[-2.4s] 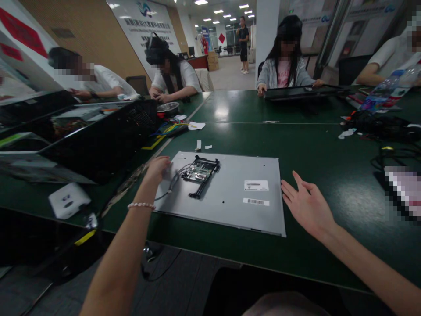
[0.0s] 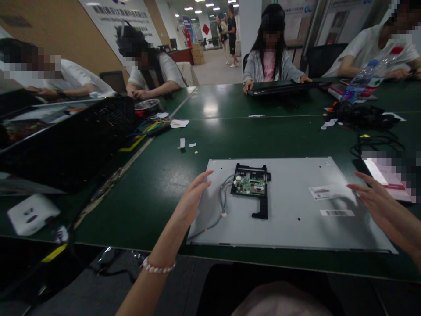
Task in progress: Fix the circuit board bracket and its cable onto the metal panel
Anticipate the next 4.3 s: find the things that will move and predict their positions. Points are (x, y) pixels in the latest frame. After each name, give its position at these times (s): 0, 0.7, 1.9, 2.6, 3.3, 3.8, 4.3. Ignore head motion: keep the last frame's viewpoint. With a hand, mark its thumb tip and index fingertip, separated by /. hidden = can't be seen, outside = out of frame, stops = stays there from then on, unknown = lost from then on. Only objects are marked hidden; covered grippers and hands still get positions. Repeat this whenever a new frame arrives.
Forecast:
black circuit board bracket with gray cable: (250, 184) (250, 184) (278, 190) (277, 189) (273, 189) stops
left hand: (212, 183)/(214, 174) (236, 203)/(248, 164) (266, 209)/(269, 168) (268, 207)/(271, 169) (212, 153)/(213, 148) (205, 141)/(199, 145) unknown
right hand: (356, 190)/(356, 177) (283, 202)/(280, 161) (289, 202)/(287, 165) (290, 201)/(287, 167) (287, 200)/(284, 169) (286, 198)/(283, 167) (289, 197)/(287, 165)

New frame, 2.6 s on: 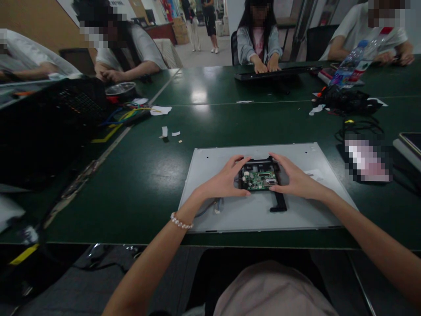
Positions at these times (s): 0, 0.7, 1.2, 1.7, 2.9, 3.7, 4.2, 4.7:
left hand: (249, 196)/(253, 158) (192, 143)/(193, 137) (185, 129)/(177, 134) unknown

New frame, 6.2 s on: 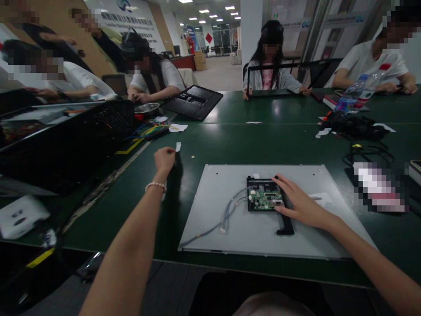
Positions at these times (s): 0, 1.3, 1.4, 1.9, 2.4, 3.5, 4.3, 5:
long white tape strip: (178, 147) (226, 207) (229, 206) (232, 206) stops
left hand: (175, 154)/(176, 152) (224, 214)/(230, 209) (232, 220)/(238, 215) (226, 221)/(229, 215) (231, 219)/(235, 208) (234, 216)/(235, 203) (229, 215)/(228, 201) (206, 230)/(195, 214)
right hand: (277, 207)/(273, 180) (280, 265)/(251, 255) (262, 235)/(244, 223) (245, 227)/(234, 221) (245, 226)/(236, 227) (248, 256)/(239, 230) (350, 205)/(358, 187) (360, 200)/(362, 185)

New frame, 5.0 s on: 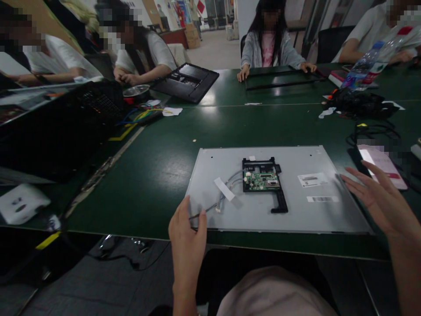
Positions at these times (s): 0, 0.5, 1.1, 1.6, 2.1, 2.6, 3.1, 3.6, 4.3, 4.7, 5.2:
gray metal panel: (266, 187) (262, 187) (260, 186) (244, 187) (234, 186) (226, 185) (215, 181) (196, 179) (184, 178) stops
left hand: (202, 212)/(190, 197) (203, 218)/(200, 205) (194, 232)/(182, 216) (190, 231)/(182, 217) (191, 231)/(183, 216) (191, 229)/(180, 215) (181, 220)/(156, 210) (170, 207)/(138, 202) (155, 202)/(124, 198) (152, 202)/(123, 198) (148, 191)/(120, 184)
right hand: (361, 178)/(363, 163) (355, 178)/(359, 161) (357, 179)/(361, 162) (328, 182)/(335, 163) (301, 195)/(310, 166) (283, 217)/(278, 179) (272, 222)/(260, 183) (246, 223)/(236, 185) (220, 225)/(213, 197) (215, 226)/(209, 197) unknown

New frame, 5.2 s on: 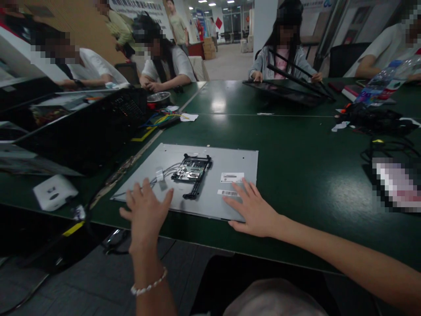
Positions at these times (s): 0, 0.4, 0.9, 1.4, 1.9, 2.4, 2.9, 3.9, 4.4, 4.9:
black circuit board bracket with gray cable: (191, 170) (191, 170) (191, 170) (191, 170) (191, 170) (196, 168) (183, 156) (178, 162) stops
short white tape piece: (195, 154) (196, 155) (200, 148) (202, 142) (197, 144) stops
long white tape strip: (160, 176) (160, 176) (160, 176) (160, 176) (160, 176) (160, 176) (160, 176) (156, 167) (162, 146) (183, 136)
left hand: (171, 188)/(147, 180) (192, 157)/(194, 157) (197, 145)/(199, 145) (199, 147)/(202, 142) (181, 151)/(179, 146) (201, 170)/(194, 159) (196, 158)/(189, 151) (156, 174)/(157, 166) (157, 147)/(156, 146) (180, 142)/(179, 142)

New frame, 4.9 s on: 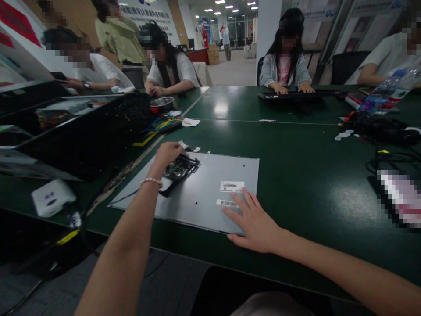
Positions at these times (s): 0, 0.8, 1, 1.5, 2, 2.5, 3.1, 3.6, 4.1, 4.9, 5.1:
gray metal panel: (196, 188) (196, 188) (195, 193) (203, 193) (211, 196) (229, 205) (246, 215) (258, 218) (274, 222) (281, 222) (281, 222)
left hand: (181, 149)/(180, 149) (141, 169)/(144, 166) unknown
right hand: (229, 240)/(223, 210) (262, 196)/(259, 181) (268, 193)/(264, 181) (280, 189)/(271, 181) (296, 193)/(284, 182) (329, 203)/(314, 189) (363, 212)/(343, 197) unknown

